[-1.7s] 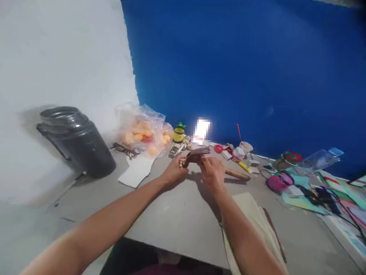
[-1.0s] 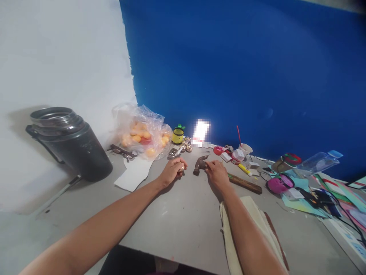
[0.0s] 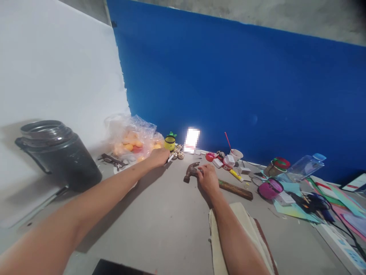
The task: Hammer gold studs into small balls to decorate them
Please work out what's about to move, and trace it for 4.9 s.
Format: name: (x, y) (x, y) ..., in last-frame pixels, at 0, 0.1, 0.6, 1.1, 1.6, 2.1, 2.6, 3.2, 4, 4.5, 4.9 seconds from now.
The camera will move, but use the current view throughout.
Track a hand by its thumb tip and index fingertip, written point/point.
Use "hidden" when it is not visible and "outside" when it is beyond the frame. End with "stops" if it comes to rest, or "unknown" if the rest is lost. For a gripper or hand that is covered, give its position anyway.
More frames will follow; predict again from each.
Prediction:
small orange ball with gold studs: hidden hidden (162, 162) (176, 183) (176, 182) (176, 182) (176, 182) (179, 173) (178, 173) stops
small gold stud: hidden hidden hidden hidden (181, 178) (182, 178) (184, 176) (186, 174) stops
left hand: (166, 163)/(164, 161) (166, 163)/(165, 162) (172, 158)/(170, 160) (185, 175)/(182, 177) (184, 175)/(180, 179) (184, 174)/(181, 178) (184, 176)/(182, 178) (183, 176)/(183, 169) (182, 176)/(183, 170) (181, 174)/(183, 168) (182, 173)/(181, 165)
right hand: (199, 170)/(197, 169) (199, 170)/(197, 169) (199, 168)/(196, 166) (183, 175)/(182, 175) (182, 176)/(180, 176) (184, 175)/(182, 176) (184, 177)/(181, 176) (187, 172)/(189, 173) stops

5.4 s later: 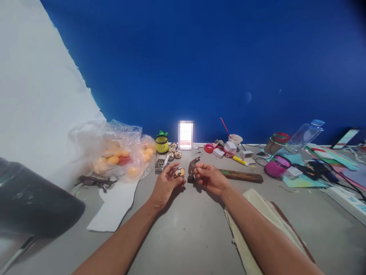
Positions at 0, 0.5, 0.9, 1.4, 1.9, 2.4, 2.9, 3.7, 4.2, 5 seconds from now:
small orange ball with gold studs: (180, 173) (179, 173) (179, 171) (179, 172) (181, 174) (183, 175) (181, 177) (184, 180) (185, 182) (185, 184)
small gold stud: (194, 169) (195, 169) (196, 168) (195, 169) (193, 172) (193, 175) (191, 176) (189, 179) (189, 181) (188, 185)
left hand: (186, 178)/(180, 165) (186, 178)/(181, 166) (184, 176)/(179, 165) (181, 172)/(180, 164) (185, 177)/(183, 168) (189, 181)/(186, 169) (189, 183)/(184, 174) (191, 185)/(190, 175) (192, 186)/(191, 180) (191, 187)/(190, 184)
right hand: (196, 170)/(197, 168) (197, 170)/(197, 168) (198, 168)/(199, 167) (196, 170)/(198, 169) (194, 174)/(195, 173) (193, 175)/(194, 175) (192, 176)/(193, 175) (188, 181)/(190, 180) (188, 183)/(190, 182) (188, 186)/(189, 186)

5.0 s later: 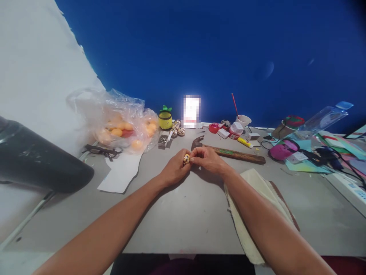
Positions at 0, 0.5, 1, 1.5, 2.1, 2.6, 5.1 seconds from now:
claw hammer with wooden handle: (225, 153) (225, 153) (225, 153) (225, 153) (226, 153) (224, 147) (216, 151)
small orange ball with gold studs: (186, 159) (185, 156) (184, 156) (184, 155) (181, 153) hidden hidden
left hand: (192, 162)/(191, 160) (189, 159)/(188, 159) (189, 157)/(188, 157) (190, 157)/(190, 154) (185, 156)/(188, 150) unknown
right hand: (190, 160)/(191, 161) (188, 157)/(189, 160) (188, 155)/(189, 157) (193, 149)/(192, 150) (201, 151)/(203, 148) (200, 141)/(202, 137) (196, 145)/(197, 143)

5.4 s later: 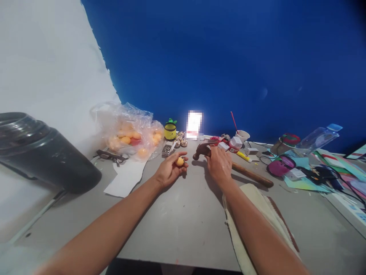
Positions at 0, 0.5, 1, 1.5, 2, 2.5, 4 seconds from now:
claw hammer with wooden handle: (228, 163) (231, 171) stops
small orange ball with gold studs: (180, 162) (182, 158) (185, 162) (189, 162) (180, 156) (176, 158) (183, 171)
left hand: (182, 155)/(185, 153) (188, 163)/(186, 155) (190, 165)/(189, 163) (192, 164)/(193, 159) (180, 152)/(183, 151) (175, 149)/(180, 153) (185, 172)/(184, 168)
right hand: (208, 154)/(208, 148) (208, 159)/(208, 157) (190, 169)/(184, 157) (190, 168)/(188, 159) (196, 155)/(198, 157) (205, 123)/(208, 124) (166, 148)/(166, 146)

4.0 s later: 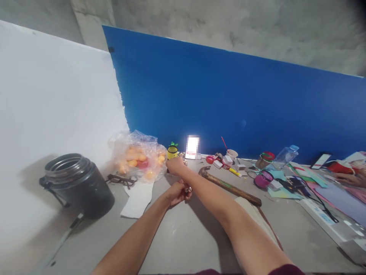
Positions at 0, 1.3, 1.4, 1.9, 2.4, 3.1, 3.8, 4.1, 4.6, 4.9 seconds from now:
small orange ball with gold studs: (188, 189) (191, 186) (191, 186) (191, 181) (185, 179) (189, 181) (190, 180) (190, 181) (188, 180) (187, 177)
small gold stud: hidden (208, 150) (210, 152) (197, 169) (200, 164) (201, 152) (205, 167) (202, 174) (198, 168) (198, 174)
left hand: (190, 190)/(189, 187) (194, 183)/(194, 184) (193, 183)/(194, 183) (193, 181)/(193, 177) (190, 179)/(189, 176) (191, 180)/(191, 177) (195, 183)/(193, 176) (196, 185)/(192, 176) (194, 185)/(191, 175) (192, 181)/(189, 172)
right hand: (171, 169)/(170, 167) (207, 152)/(207, 153) (210, 153)/(209, 155) (197, 168)/(196, 169) (200, 163)/(201, 164) (199, 149)/(202, 152) (205, 167)/(205, 169) (203, 174)/(202, 174) (200, 168)/(199, 168) (199, 174)/(199, 175)

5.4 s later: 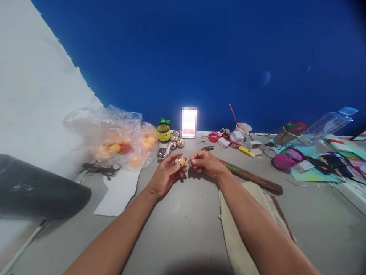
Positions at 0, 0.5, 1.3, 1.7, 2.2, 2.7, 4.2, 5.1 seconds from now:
small gold stud: (190, 161) (188, 162) (190, 160) (189, 161) (183, 166) stops
left hand: (183, 165)/(182, 156) (187, 167)/(183, 158) (179, 164)/(182, 156) (186, 168)/(181, 157) (184, 169)/(182, 161) (185, 169)/(185, 160) (183, 170)/(181, 164) (185, 170)/(182, 165)
right hand: (191, 162)/(192, 162) (189, 164)/(190, 162) (191, 162)/(192, 161) (189, 162)/(190, 161) (182, 166)/(184, 166) (181, 168)/(184, 168) (180, 170)/(184, 171) (180, 171)/(185, 172)

